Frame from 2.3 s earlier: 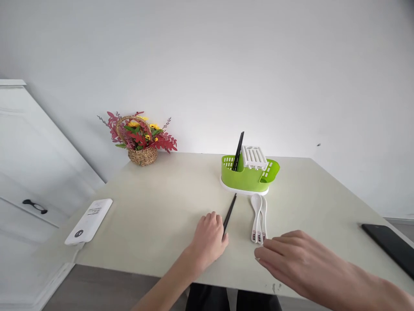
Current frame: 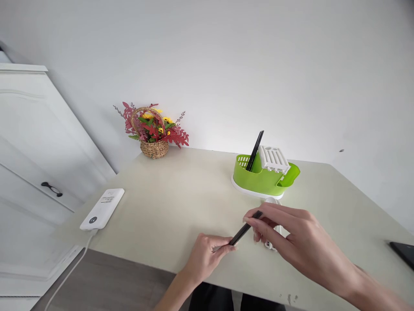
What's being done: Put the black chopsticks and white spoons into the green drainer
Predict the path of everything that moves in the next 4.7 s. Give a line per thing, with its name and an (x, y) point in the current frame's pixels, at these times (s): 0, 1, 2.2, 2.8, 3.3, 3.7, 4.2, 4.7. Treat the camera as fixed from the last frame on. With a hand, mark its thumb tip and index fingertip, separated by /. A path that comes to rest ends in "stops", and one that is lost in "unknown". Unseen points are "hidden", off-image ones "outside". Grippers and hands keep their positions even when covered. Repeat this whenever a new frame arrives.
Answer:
pair of black chopsticks: (243, 231) hidden (255, 150) hidden hidden hidden hidden hidden
white soup spoon: (295, 229) (295, 229) (295, 229) (286, 222) (280, 187) (273, 143) (247, 161) (252, 169)
left hand: (238, 246)/(240, 252) (232, 240)/(238, 246) (233, 236)/(235, 248) (235, 236)/(236, 249) (233, 238)/(235, 251) stops

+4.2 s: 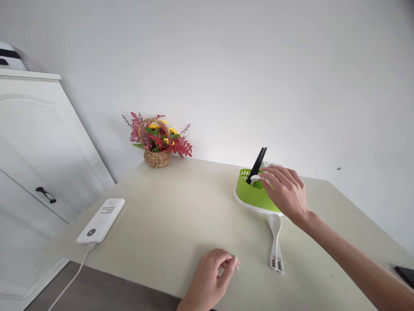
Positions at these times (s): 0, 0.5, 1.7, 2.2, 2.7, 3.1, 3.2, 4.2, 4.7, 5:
white soup spoon: (277, 243) (277, 243) (277, 239) (279, 231) (285, 155) (249, 172) (249, 172) (249, 180) stops
white soup spoon: (274, 241) (274, 241) (274, 241) (274, 241) (274, 241) (274, 241) (274, 241) (274, 241) (276, 245) (276, 222)
right hand: (265, 179)/(260, 177) (267, 188)/(264, 186) (277, 218)/(280, 222) (287, 214)/(284, 213) (304, 150)/(300, 148) (255, 169)/(253, 169) (253, 172)/(251, 172) (287, 218)/(282, 217) (272, 218)/(272, 224) (278, 196)/(276, 202)

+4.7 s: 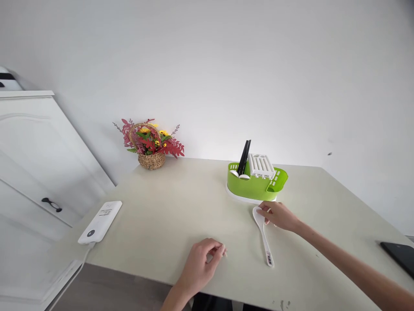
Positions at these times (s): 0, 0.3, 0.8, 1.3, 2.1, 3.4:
green plastic drainer: (255, 183) (255, 183) (255, 183) (255, 183) (250, 187) (281, 176)
white soup spoon: (263, 233) (252, 210) (239, 147) (228, 160) (228, 168) (228, 168)
right hand: (259, 208)/(260, 214) (254, 186)/(255, 193) (251, 134)/(251, 137) (231, 156)/(233, 159) (225, 170)/(229, 171) (290, 160)/(287, 151)

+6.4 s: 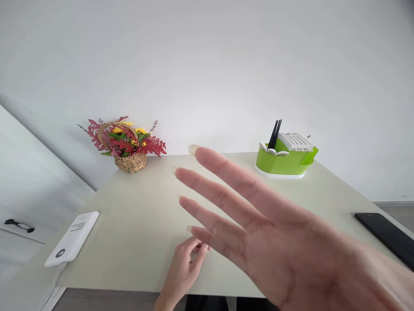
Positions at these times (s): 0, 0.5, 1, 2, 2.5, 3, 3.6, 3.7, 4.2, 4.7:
green plastic drainer: hidden hidden hidden (278, 162) (257, 169) (225, 182) (230, 182) stops

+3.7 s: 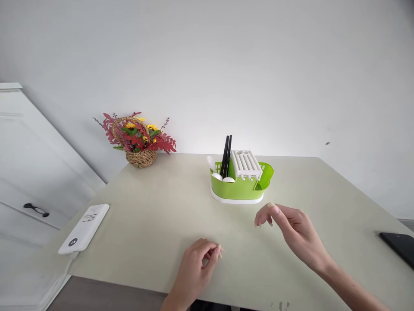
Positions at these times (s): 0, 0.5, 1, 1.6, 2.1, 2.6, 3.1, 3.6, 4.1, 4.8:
bundle of black chopsticks: (226, 157) (226, 157) (226, 157) (227, 155) (215, 148) (153, 186) (137, 226) (146, 217) (147, 222) (156, 206)
left hand: (220, 247)/(223, 261) (221, 246)/(223, 258) (215, 177)/(215, 182) (238, 138)/(234, 143) (199, 123)/(206, 127) (142, 161)/(141, 158) (157, 185)/(156, 190) (160, 190)/(161, 190) (163, 191)/(165, 190) (180, 169)/(181, 168)
right hand: (268, 207)/(260, 228) (272, 201)/(274, 183) (275, 200)/(279, 182) (274, 200)/(272, 186) (273, 202)/(269, 191) (273, 206)/(268, 198) (273, 206)/(270, 200) (273, 205)/(270, 201) (273, 206)/(269, 204) (272, 206)/(268, 204)

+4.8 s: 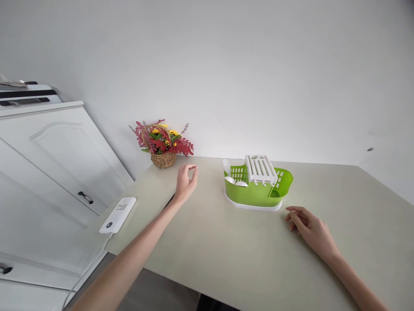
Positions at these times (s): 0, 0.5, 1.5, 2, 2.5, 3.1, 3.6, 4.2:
white soup spoon: (241, 183) (241, 183) (241, 183) (241, 181) (241, 180) (237, 167) (238, 151) (221, 130)
white soup spoon: (230, 180) (230, 180) (230, 177) (231, 179) (231, 177) (231, 175) (231, 163) (219, 147)
white soup spoon: (227, 167) (227, 166) (225, 171) hidden hidden (228, 177) (228, 164) (218, 149)
left hand: (197, 169)/(197, 169) (227, 154)/(230, 156) (238, 175)/(234, 173) (246, 185)/(240, 181) (247, 185)/(242, 182) (241, 169)/(239, 169) (241, 145)/(234, 146) (216, 120)/(212, 129)

